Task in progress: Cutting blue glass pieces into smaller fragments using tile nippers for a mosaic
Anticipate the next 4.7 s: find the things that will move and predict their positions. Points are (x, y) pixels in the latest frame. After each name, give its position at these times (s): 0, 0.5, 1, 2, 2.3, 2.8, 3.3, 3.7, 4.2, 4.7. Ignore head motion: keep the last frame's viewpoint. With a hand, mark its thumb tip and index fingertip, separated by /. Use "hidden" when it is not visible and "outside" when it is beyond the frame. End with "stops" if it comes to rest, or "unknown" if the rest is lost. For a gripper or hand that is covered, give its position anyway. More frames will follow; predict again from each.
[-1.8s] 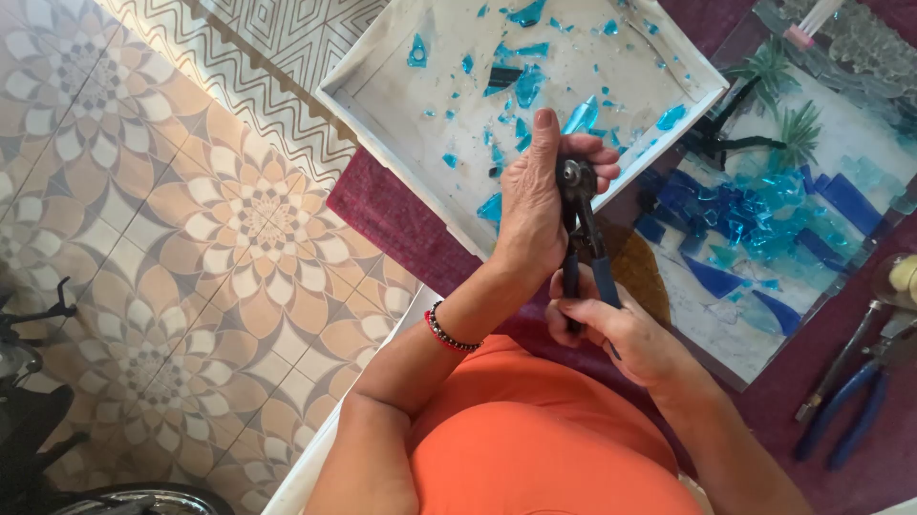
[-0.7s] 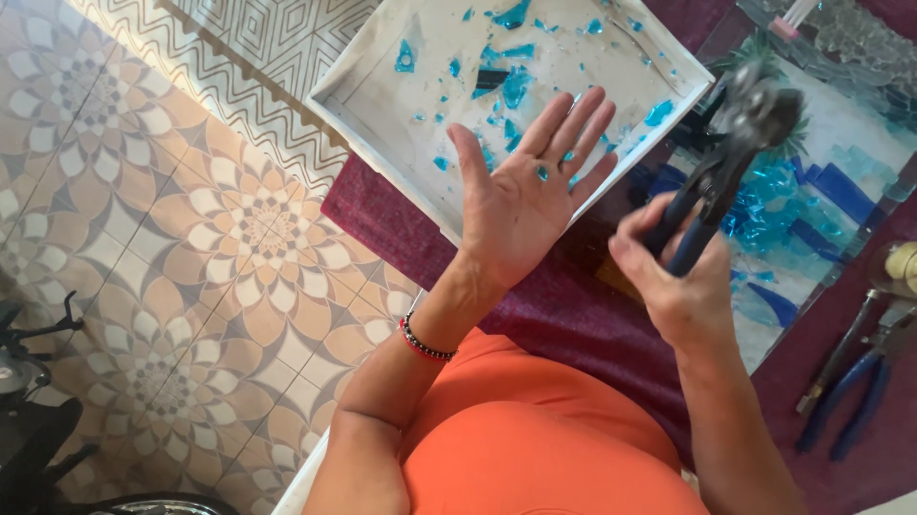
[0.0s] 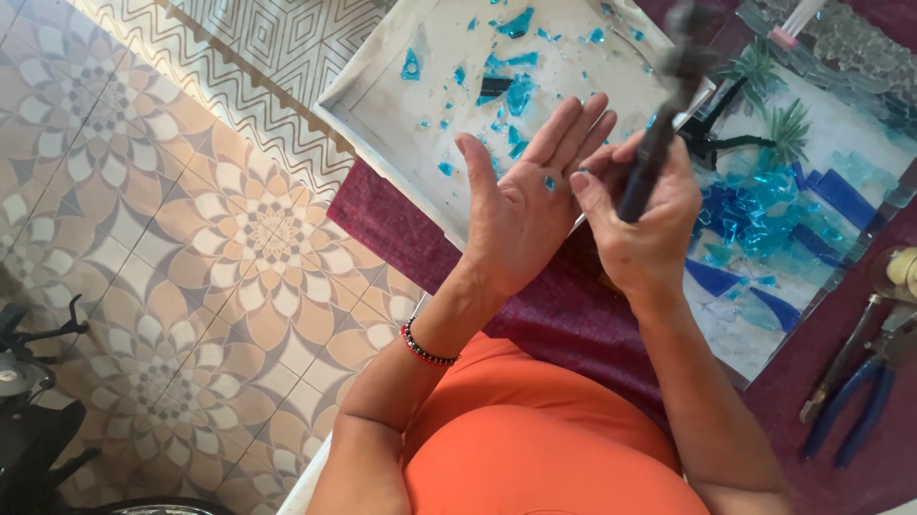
wheeled tile nippers with dark blue handles: (665, 122) (548, 158) (658, 140) (821, 226) (815, 238) (798, 205) (773, 207) (727, 212) (636, 221) (628, 232)
small blue glass piece: hidden hidden hidden hidden hidden hidden hidden (540, 140) (558, 141) (568, 150)
left hand: (459, 139)/(581, 99) (493, 138)/(572, 115) (609, 185)/(633, 114) (464, 109)/(519, 52) (484, 124)/(519, 113) (500, 127)/(493, 135) (521, 157)/(505, 155) (532, 148)/(529, 155) (547, 147)/(559, 124) (565, 160)/(568, 132)
right hand: (577, 172)/(617, 161) (544, 208)/(576, 162) (613, 195)/(633, 166) (767, 222)/(781, 207) (749, 230)/(773, 212) (706, 237)/(746, 213) (689, 246)/(729, 217) (659, 269)/(675, 241) (601, 300)/(597, 259) (597, 311)/(580, 278)

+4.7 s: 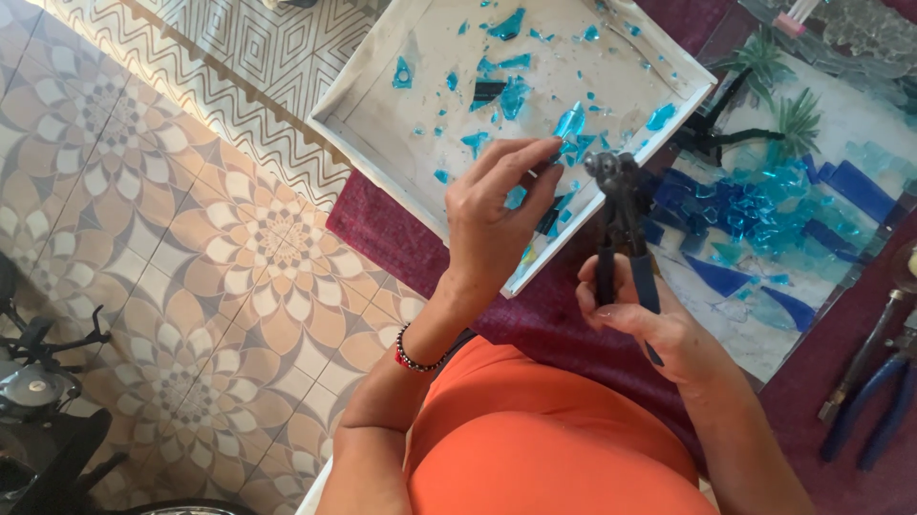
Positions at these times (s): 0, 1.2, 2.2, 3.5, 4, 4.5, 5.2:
wheeled tile nippers with dark blue handles: (625, 236) (607, 235) (596, 234) (595, 235) (596, 235) (603, 229) (619, 221)
small blue glass piece: (557, 156) (574, 170) (558, 169) (558, 170) (558, 169) (561, 168) (555, 162)
left hand: (556, 166)/(556, 138) (574, 178)/(577, 159) (559, 177)/(561, 158) (560, 177)/(562, 157) (559, 178)/(561, 159) (560, 175)/(566, 155) (554, 171)/(546, 156)

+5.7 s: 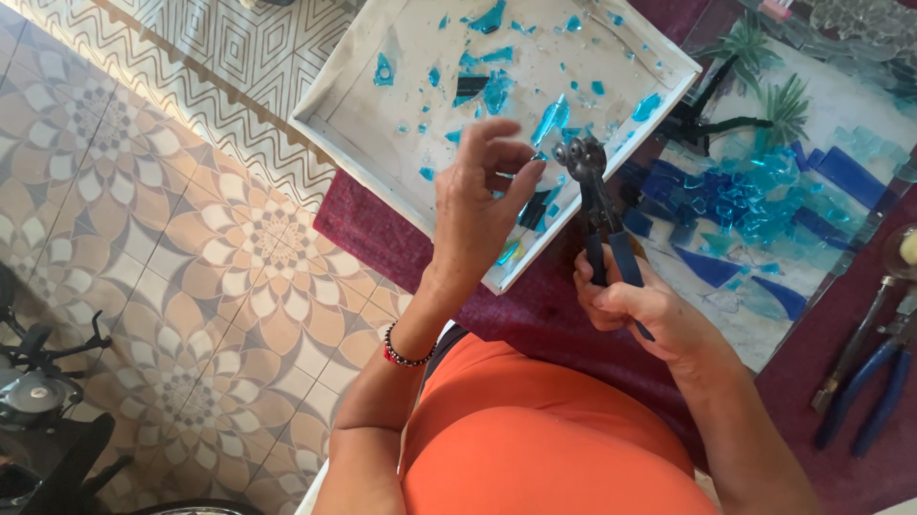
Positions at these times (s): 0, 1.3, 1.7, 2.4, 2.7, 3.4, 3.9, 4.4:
wheeled tile nippers with dark blue handles: (600, 217) (592, 227) (589, 226) (587, 227) stops
left hand: (537, 165)/(521, 124) (553, 166)/(553, 154) stops
right hand: (593, 304)/(577, 278) (589, 317)/(555, 281) (589, 315)/(567, 287) stops

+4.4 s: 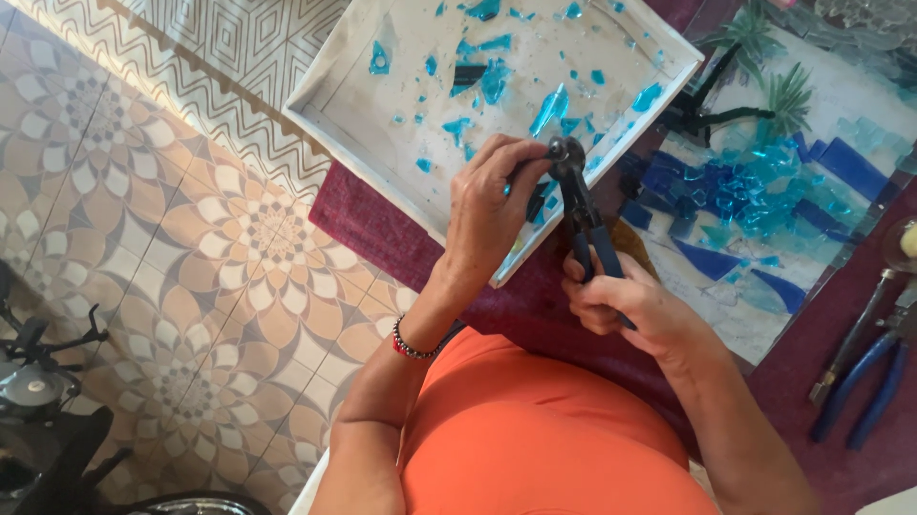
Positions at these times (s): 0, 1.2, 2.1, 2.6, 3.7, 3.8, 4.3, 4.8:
wheeled tile nippers with dark blue handles: (582, 216) (592, 215) (588, 219) (585, 218) (599, 209) (599, 209) (600, 210) (603, 217)
right hand: (579, 298)/(572, 276) (589, 308)/(564, 276) (590, 313)/(560, 278) (580, 300)/(566, 285) (599, 304)/(575, 273) (598, 302)/(574, 271) (595, 303)/(573, 270) (598, 310)/(576, 275)

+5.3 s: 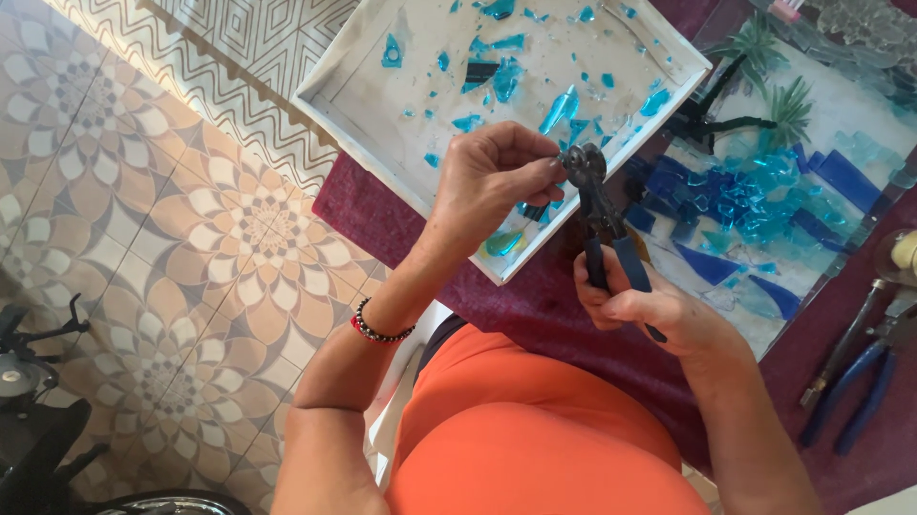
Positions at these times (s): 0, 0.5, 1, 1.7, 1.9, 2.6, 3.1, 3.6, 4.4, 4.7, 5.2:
wheeled tile nippers with dark blue handles: (602, 222) (600, 223) (598, 220) (599, 219) (605, 213) (722, 208) (837, 203) (795, 213) (744, 232) (730, 237) (748, 225)
long turquoise glass shard: (560, 109) (560, 109) (560, 109) (560, 109) (560, 109) (560, 109) (560, 109) (560, 109) (555, 95) (547, 94) (547, 94)
left hand: (556, 165)/(558, 150) (551, 165)/(559, 151) (550, 162)/(558, 149) (553, 162)/(562, 146) (562, 163)/(570, 133) (592, 178)/(585, 173) (707, 227)/(707, 223) (593, 181)/(624, 167) (518, 149)/(556, 124) (566, 145)/(548, 145) (604, 76)/(594, 70)
right hand: (599, 316)/(576, 279) (606, 316)/(576, 285) (599, 305)/(580, 288) (592, 294)/(591, 287) (597, 294)/(591, 277) (695, 310)/(675, 276) (767, 310)/(745, 271) (738, 308)/(712, 274) (678, 315)/(667, 278) (665, 324)/(658, 284) (685, 315)/(673, 274)

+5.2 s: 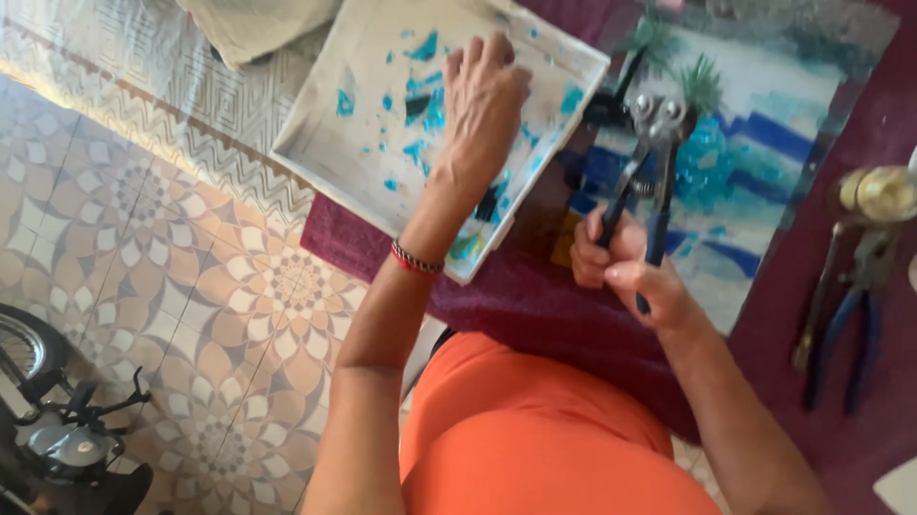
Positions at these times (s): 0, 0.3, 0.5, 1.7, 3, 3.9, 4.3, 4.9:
wheeled tile nippers with dark blue handles: (645, 183) (634, 178) (627, 174) (570, 199) (632, 169) (598, 179) (649, 201) (594, 212)
small teal glass fragment: hidden hidden hidden (495, 146) (534, 147) (510, 143) hidden hidden
left hand: (522, 87)/(512, 84) (528, 78)/(520, 85) (520, 95)/(512, 72) (501, 162)/(486, 139) (534, 156)/(530, 143) (511, 158)/(507, 133) (577, 196)/(601, 149) (456, 212)/(443, 199)
right hand: (608, 273)/(597, 240) (599, 262)/(592, 236) (594, 263)/(584, 238) (560, 285)/(540, 252) (605, 266)/(593, 235) (578, 270)/(567, 241) (609, 290)/(595, 258) (534, 283)/(539, 254)

